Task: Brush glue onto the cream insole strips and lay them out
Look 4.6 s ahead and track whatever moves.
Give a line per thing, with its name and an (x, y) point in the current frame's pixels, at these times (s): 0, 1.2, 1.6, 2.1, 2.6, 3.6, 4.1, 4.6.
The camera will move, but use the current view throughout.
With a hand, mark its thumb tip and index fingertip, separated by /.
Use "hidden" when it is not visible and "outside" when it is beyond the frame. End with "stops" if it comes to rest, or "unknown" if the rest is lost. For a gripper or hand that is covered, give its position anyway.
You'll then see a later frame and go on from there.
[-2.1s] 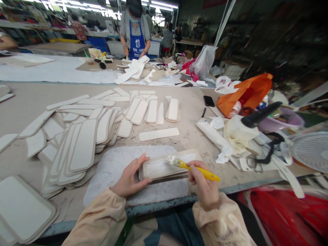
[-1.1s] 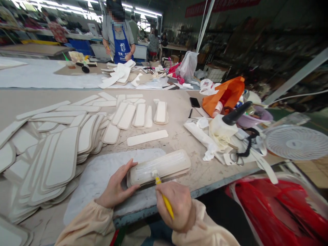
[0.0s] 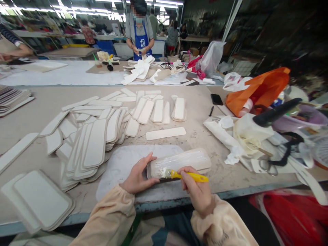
yellow glue brush: (182, 176) (232, 170) (200, 185) (217, 179) (252, 176) (255, 168) (244, 166) (219, 157)
beige rounded insole backing: (179, 163) (180, 164) (183, 164) (184, 163) (185, 167) stops
cream insole strip: (166, 133) (166, 133) (166, 133) (166, 133) (167, 134) (170, 125) (186, 163) (180, 159)
left hand: (158, 180)/(153, 153) (156, 176)/(154, 154) (155, 176)/(154, 155) (152, 175)/(152, 156) (153, 138)/(151, 133) (156, 127)/(156, 127) (174, 163)/(172, 166) (163, 161)/(160, 155)
right hand: (187, 170)/(183, 173) (228, 166)/(221, 166) (200, 184)/(195, 179) (212, 180)/(209, 176) (250, 174)/(242, 170) (248, 169)/(246, 163) (233, 164)/(239, 166) (210, 157)/(215, 158)

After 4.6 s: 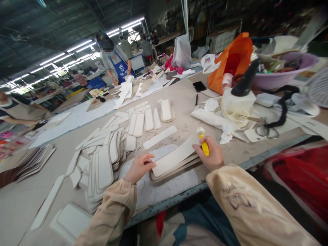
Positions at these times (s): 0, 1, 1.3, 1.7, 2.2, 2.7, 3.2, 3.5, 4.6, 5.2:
yellow glue brush: (203, 142) (197, 142) (181, 154) (179, 156) (197, 146) (206, 142) (204, 143) (219, 137) (235, 144) (236, 143)
beige rounded insole backing: (177, 164) (173, 161) (174, 162) (175, 163) (174, 162) (176, 160) (176, 160) (182, 157) (222, 186) (223, 185)
cream insole strip: (176, 156) (173, 160) (172, 162) (172, 162) (172, 161) (173, 159) (173, 158) (177, 155) (211, 182) (212, 180)
left hand: (156, 164)/(155, 159) (155, 165)/(155, 163) (155, 164)/(155, 163) (156, 164)/(154, 162) (156, 164)/(154, 162) (155, 163)/(154, 158) (159, 164)/(160, 160) (162, 167)/(161, 160) (218, 193)/(207, 183) (220, 199)/(224, 199)
right hand: (195, 145)/(201, 144) (192, 151)/(190, 149) (178, 162)/(177, 161) (179, 165)/(177, 164) (189, 154)/(192, 151) (198, 148)/(202, 145) (198, 147)/(200, 145) (207, 143)/(218, 140) (224, 146)/(235, 146) (222, 144)/(233, 143)

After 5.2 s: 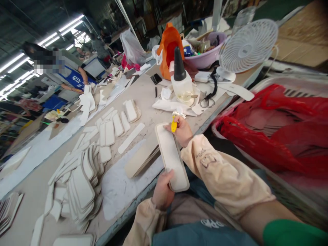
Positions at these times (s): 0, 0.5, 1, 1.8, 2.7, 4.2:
yellow glue brush: (175, 122) (170, 124) (168, 126) (161, 133) (170, 120) (169, 119)
beige rounded insole backing: (172, 157) (171, 158) (170, 159) (161, 160) (162, 162) (132, 172)
cream insole strip: (172, 156) (171, 157) (170, 159) (161, 159) (162, 162) (132, 172)
left hand: (174, 168)/(180, 166) (176, 170)/(183, 171) (176, 172)/(179, 168) (162, 160)/(162, 156) (163, 169)/(166, 169) (127, 173)/(132, 168)
right hand: (165, 126)/(175, 122) (161, 132)/(172, 124) (160, 135)/(170, 126) (154, 147)/(163, 137) (154, 139)/(166, 135) (159, 135)/(160, 127)

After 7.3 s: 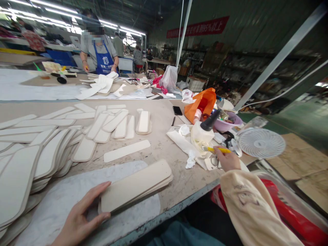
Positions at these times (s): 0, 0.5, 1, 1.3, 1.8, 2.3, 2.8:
yellow glue brush: (216, 150) (215, 150) (197, 175) (137, 193) (147, 184) (182, 169) (132, 199)
left hand: (107, 210)/(108, 185) (108, 211)/(109, 185) (110, 216)/(106, 183) (110, 217)/(105, 182) (110, 215)/(105, 182) (110, 212)/(105, 183) (111, 216)/(106, 183)
right hand: (216, 149)/(214, 149) (214, 151)/(213, 149) (199, 174)/(200, 171) (139, 190)/(138, 188) (146, 182)/(147, 182) (181, 166)/(181, 166) (133, 195)/(132, 197)

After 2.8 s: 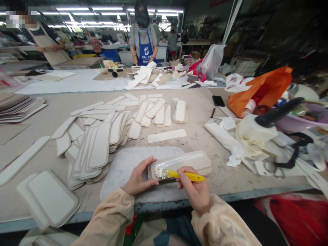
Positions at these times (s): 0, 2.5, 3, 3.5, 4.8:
yellow glue brush: (179, 175) (235, 158) (240, 156) (255, 163) (235, 159)
beige rounded insole backing: (180, 165) (187, 170) stops
cream insole strip: (167, 135) (167, 135) (167, 135) (166, 133) (178, 162)
right hand: (181, 172)/(178, 174) (260, 164)/(247, 161) (264, 164)/(249, 160) (269, 164)/(257, 162) (219, 160)/(227, 163)

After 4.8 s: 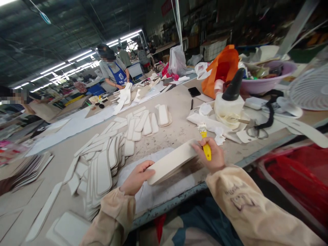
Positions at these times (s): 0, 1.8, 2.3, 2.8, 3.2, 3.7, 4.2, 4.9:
yellow glue brush: (205, 141) (174, 156) (197, 137) (197, 146) (204, 143) (220, 141) (233, 140) (228, 140)
beige rounded insole backing: (176, 168) (186, 153) (179, 159) (172, 165) (171, 162) (184, 168) (204, 176) (219, 179)
cream insole strip: (173, 161) (219, 140) (199, 152) (185, 160) (222, 155) (275, 173) (275, 186) (243, 182)
right hand: (194, 147)/(202, 147) (174, 169)/(177, 167) (185, 150)/(187, 146) (191, 152)/(191, 148) (194, 150)/(199, 147) (205, 147)/(215, 144) (217, 142)/(227, 141) (215, 142)/(224, 142)

